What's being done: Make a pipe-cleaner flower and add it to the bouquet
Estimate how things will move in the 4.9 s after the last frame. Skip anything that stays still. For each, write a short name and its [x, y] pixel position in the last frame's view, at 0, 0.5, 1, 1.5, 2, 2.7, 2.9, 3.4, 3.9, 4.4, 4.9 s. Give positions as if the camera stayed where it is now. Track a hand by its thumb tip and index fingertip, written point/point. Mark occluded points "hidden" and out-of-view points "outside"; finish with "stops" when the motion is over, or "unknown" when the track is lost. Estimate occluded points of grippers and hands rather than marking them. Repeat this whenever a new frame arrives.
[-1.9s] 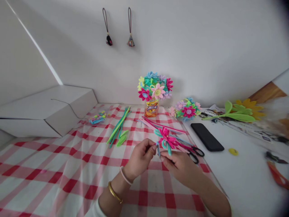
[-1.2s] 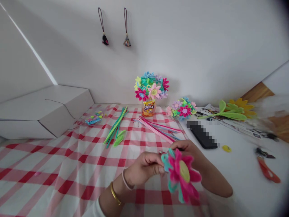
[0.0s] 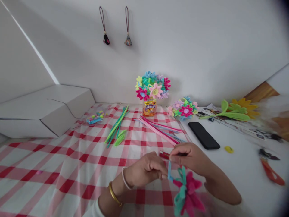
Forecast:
pink pipe-cleaner flower with yellow center: [186, 192] [163, 140] [167, 143] [162, 145] [149, 135] [139, 134] [143, 134] [153, 142] [156, 147] [150, 145] [140, 139]
light blue pipe cleaner: [170, 169] [155, 152] [175, 176] [177, 176] [157, 153] [159, 168] [177, 167] [171, 175] [167, 175] [163, 174] [159, 174]
left hand: [167, 174]/[171, 184] [154, 146]/[154, 145] [159, 151]/[160, 151] [164, 156]/[162, 160] [152, 145]/[149, 142] [148, 143]/[145, 143] [150, 143]/[148, 150] [156, 152]/[154, 150] [155, 156]/[154, 153] [158, 152]/[154, 159] [152, 144]/[151, 143]
right hand: [169, 158]/[170, 162] [156, 158]/[162, 169] [161, 148]/[157, 151] [162, 149]/[163, 152] [156, 154]/[156, 154] [157, 176]/[163, 182] [166, 145]/[166, 156] [158, 157]/[157, 154] [157, 157]/[159, 157] [161, 152]/[161, 155] [152, 159]/[151, 166]

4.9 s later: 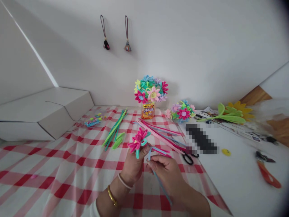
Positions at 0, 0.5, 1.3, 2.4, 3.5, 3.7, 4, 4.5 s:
pink pipe-cleaner flower with yellow center: [139, 142] [147, 143] [147, 144] [147, 139] [143, 136] [148, 139] [143, 137] [140, 136]
light blue pipe cleaner: [157, 177] [160, 167] [155, 158] [157, 150] [156, 149] [158, 148] [150, 154] [148, 156]
left hand: [150, 147]/[149, 146] [154, 153]/[155, 151] [152, 151]/[151, 151] [151, 147]/[152, 152] [150, 145]/[151, 147] [152, 147]/[152, 153] [148, 145]/[148, 149] [146, 143]/[146, 146]
right hand: [150, 162]/[149, 169] [157, 153]/[157, 157] [156, 159]/[154, 161] [164, 150]/[162, 151] [161, 149]/[159, 152] [163, 149]/[161, 151] [153, 163]/[150, 165] [155, 160]/[149, 162]

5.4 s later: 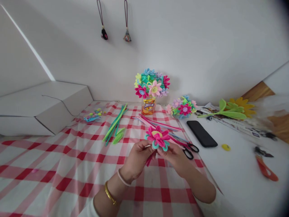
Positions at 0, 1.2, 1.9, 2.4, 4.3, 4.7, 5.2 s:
pink pipe-cleaner flower with yellow center: [158, 137] [172, 146] [153, 135] [141, 130] [131, 117] [143, 124] [153, 126]
light blue pipe cleaner: hidden [190, 181] [177, 170] [152, 167] [146, 162] [166, 155] [177, 163]
green pipe-cleaner leaf: [117, 139] [117, 139] [117, 139] [117, 139] hidden [161, 138] [164, 136]
left hand: [158, 146]/[158, 149] [163, 164]/[165, 169] [157, 144]/[156, 148] [146, 139]/[141, 143] [135, 133]/[136, 135] [149, 139]/[149, 140] [155, 144]/[158, 143]
right hand: [158, 149]/[156, 150] [167, 153]/[168, 157] [161, 147]/[160, 146] [149, 169]/[153, 173] unknown

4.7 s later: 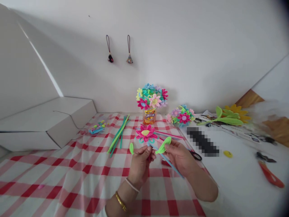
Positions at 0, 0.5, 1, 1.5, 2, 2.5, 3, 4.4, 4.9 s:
pink pipe-cleaner flower with yellow center: [146, 134] [155, 135] [153, 140] [151, 135] [162, 140] [168, 140] [165, 138] [185, 168] [169, 146]
light blue pipe cleaner: [170, 163] [180, 170] [175, 174] [175, 173] [172, 174] [171, 166] [171, 164] [162, 158] [155, 157]
green pipe-cleaner leaf: [164, 145] [166, 144] [168, 143] [165, 147] [170, 151] [170, 150] [170, 148] [172, 170] [161, 153]
left hand: [152, 147]/[152, 149] [159, 152]/[161, 151] [159, 152]/[160, 154] [157, 150]/[159, 155] [158, 151]/[159, 153] [157, 151]/[161, 156] [160, 154]/[162, 157] [162, 168]/[161, 177] [153, 155]/[154, 161]
right hand: [165, 145]/[165, 143] [164, 145]/[165, 145] [164, 144]/[164, 147] [160, 153]/[160, 148] [159, 151]/[160, 149] [161, 150]/[163, 150] [161, 150]/[162, 154] [162, 153]/[163, 155] [161, 176]/[159, 180]

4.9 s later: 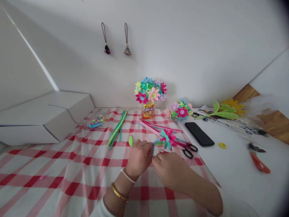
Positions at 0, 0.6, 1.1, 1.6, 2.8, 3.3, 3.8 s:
pink pipe-cleaner flower with yellow center: [168, 138] [166, 130] [165, 129] [169, 131] [187, 157] [163, 127] [168, 128]
light blue pipe cleaner: [154, 148] [158, 151] [157, 148] [166, 157] hidden [153, 144] [160, 141]
green pipe-cleaner leaf: [159, 143] [165, 145] [165, 141] [172, 143] [175, 173] [163, 141] [169, 140]
left hand: [152, 146]/[153, 152] [154, 144]/[154, 151] [155, 145]/[158, 147] [160, 146]/[162, 149] [162, 155]/[164, 160] [151, 143]/[153, 142] [161, 146]/[163, 150]
right hand: [160, 165]/[158, 168] [160, 159]/[168, 168] [159, 147]/[157, 144] [161, 145]/[160, 148] unknown

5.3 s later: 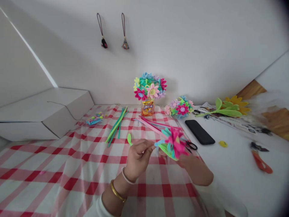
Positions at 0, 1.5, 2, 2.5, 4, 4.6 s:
pink pipe-cleaner flower with yellow center: [175, 142] [188, 166] [137, 110] [143, 111] [154, 116] [177, 146]
light blue pipe cleaner: [158, 145] [160, 150] [120, 124] [125, 127] [148, 137] [156, 146]
green pipe-cleaner leaf: [168, 151] [173, 174] [144, 124] [147, 124] hidden [164, 149]
green pipe-cleaner leaf: [130, 139] [130, 139] hidden hidden [142, 132] [154, 129]
left hand: [154, 148]/[158, 149] [157, 155]/[161, 158] [132, 132]/[132, 140] [136, 132]/[137, 135] [144, 137]/[146, 135] [153, 148]/[155, 149]
right hand: [160, 149]/[162, 154] [158, 143]/[163, 148] unknown

